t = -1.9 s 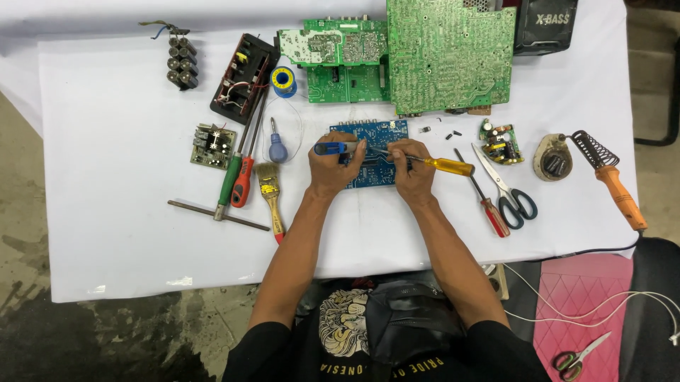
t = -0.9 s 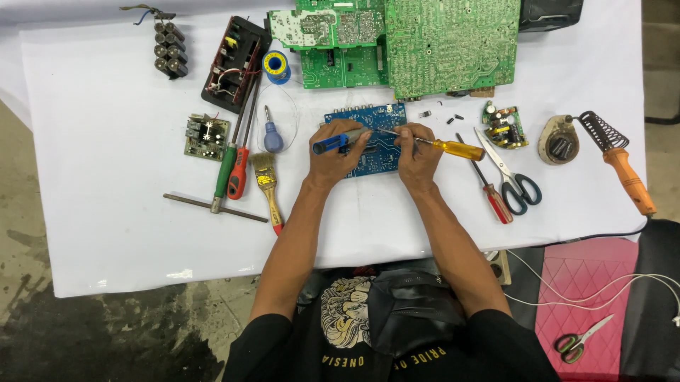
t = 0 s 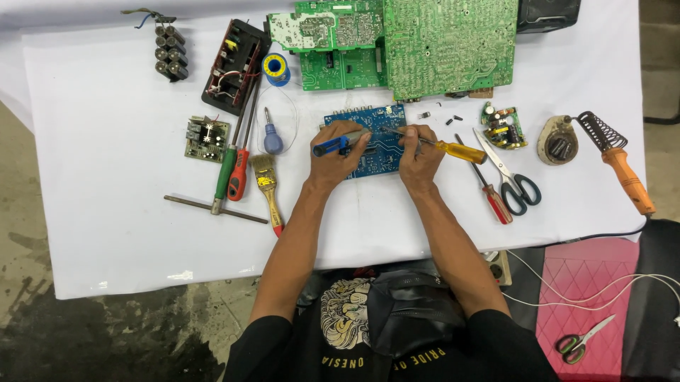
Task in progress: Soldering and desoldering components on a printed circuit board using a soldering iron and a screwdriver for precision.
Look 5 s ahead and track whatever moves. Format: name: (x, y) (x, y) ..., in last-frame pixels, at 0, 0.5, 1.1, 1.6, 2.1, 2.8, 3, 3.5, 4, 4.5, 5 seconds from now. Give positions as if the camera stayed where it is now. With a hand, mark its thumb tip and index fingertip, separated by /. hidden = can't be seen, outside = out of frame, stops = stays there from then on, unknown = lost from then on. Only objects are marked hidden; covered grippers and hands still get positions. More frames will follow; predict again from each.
blue and silver desoldering pump: (338, 142) (331, 136) (319, 132) (319, 134) (310, 134) (310, 134) (319, 137) (326, 140) (331, 141) stops
yellow-handled screwdriver: (440, 145) (429, 150) (418, 160) (416, 165) (408, 168) (414, 164) (408, 164) (409, 162) (415, 158) (428, 136) (422, 148)
left hand: (368, 133)/(363, 130) (364, 135)/(358, 131) (352, 138)/(345, 130) (351, 137)/(345, 130) (343, 139)/(338, 129) (348, 146)/(346, 135) (354, 142)/(351, 131) (360, 134)/(355, 126) (361, 128)/(355, 125) stops
right hand: (412, 128)/(402, 133) (395, 133)/(391, 139) (383, 139)/(382, 139) (378, 145)/(377, 144) (372, 149)/(368, 147) (381, 143)/(377, 145) (383, 140)/(379, 140) (381, 140)/(378, 140) (386, 137)/(382, 136) (393, 126)/(386, 129) (391, 129)/(385, 128)

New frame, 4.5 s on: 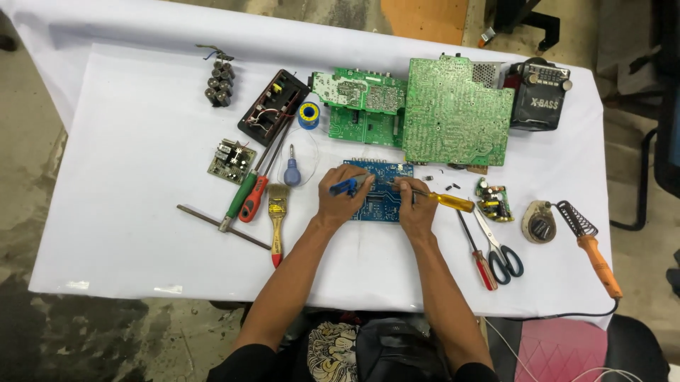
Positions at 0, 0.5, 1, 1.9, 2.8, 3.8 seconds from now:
right hand: (404, 182)/(397, 184) (402, 184)/(397, 182) (400, 185)/(396, 184) (411, 182)/(404, 183) (420, 184)/(411, 187) (414, 184)/(406, 188)

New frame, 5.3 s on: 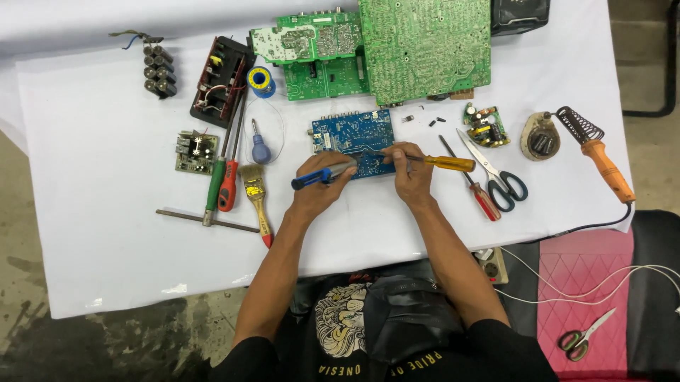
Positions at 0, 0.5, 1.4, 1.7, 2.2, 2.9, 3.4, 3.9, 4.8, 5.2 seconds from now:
blue and silver desoldering pump: (323, 174) (335, 189) (334, 188) (334, 188) (328, 186) (306, 174) (312, 176) (308, 172) (314, 170) (323, 175)
yellow-handled screwdriver: (427, 159) (426, 151) (424, 161) (425, 159) (421, 161) (431, 160) (430, 158) (433, 159) (424, 163) (406, 171)
left hand: (358, 167)/(354, 161) (361, 173)/(357, 167) (359, 168)/(351, 169) (357, 168)/(349, 169) (350, 166)/(344, 169) (334, 152)/(328, 151) (340, 157)/(334, 157) (335, 153)/(328, 150) (337, 150)/(329, 144) (346, 154)/(339, 145)
right hand: (398, 150)/(386, 157) (396, 152)/(385, 161) (391, 154)/(381, 163) (393, 152)/(383, 159) (386, 156)/(378, 162) (400, 144)/(388, 149) (404, 141)/(392, 143) (407, 141)/(396, 141) (399, 141)/(393, 139) (386, 146)/(385, 140)

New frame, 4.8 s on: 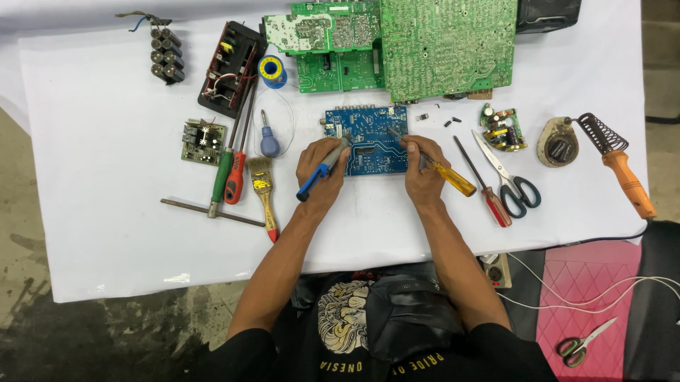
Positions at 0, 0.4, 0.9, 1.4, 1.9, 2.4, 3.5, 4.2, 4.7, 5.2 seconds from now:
blue circuit board: (367, 141) (367, 141) (367, 141) (367, 141) (367, 141) (367, 141) (366, 142) (370, 156) (368, 137) (369, 140)
blue and silver desoldering pump: (323, 168) (332, 173) (332, 174) (331, 174) (332, 174) (332, 177) (304, 170) (294, 171) (301, 135) (306, 149)
yellow-handled screwdriver: (438, 167) (418, 174) (416, 176) (413, 177) (417, 177) (417, 176) (416, 182) (445, 161) (427, 133) (420, 179)
left hand: (348, 148)/(340, 142) (358, 153)/(351, 144) (357, 152)/(351, 143) (357, 152)/(350, 144) (357, 153)/(350, 145) (359, 153)/(350, 146) (342, 153)/(334, 152) (344, 158)/(343, 157) (341, 121)/(339, 121) (346, 138)/(321, 122)
right hand: (413, 143)/(406, 139) (399, 147)/(399, 141) (396, 147)/(395, 139) (391, 152)/(390, 144) (397, 148)/(396, 142) (399, 147)/(398, 140) (387, 185)/(390, 156) (414, 139)/(412, 135) (413, 107)/(410, 96) (407, 165)/(409, 147)

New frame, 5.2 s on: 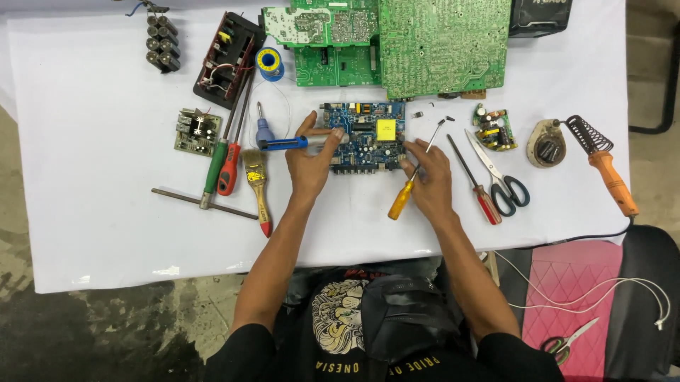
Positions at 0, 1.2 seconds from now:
blue and silver desoldering pump: (302, 142) (316, 144)
yellow-handled screwdriver: (413, 176) (435, 169)
left hand: (342, 132)/(318, 116) (351, 137)/(338, 134)
right hand: (401, 162)/(404, 144) (425, 149)/(401, 135)

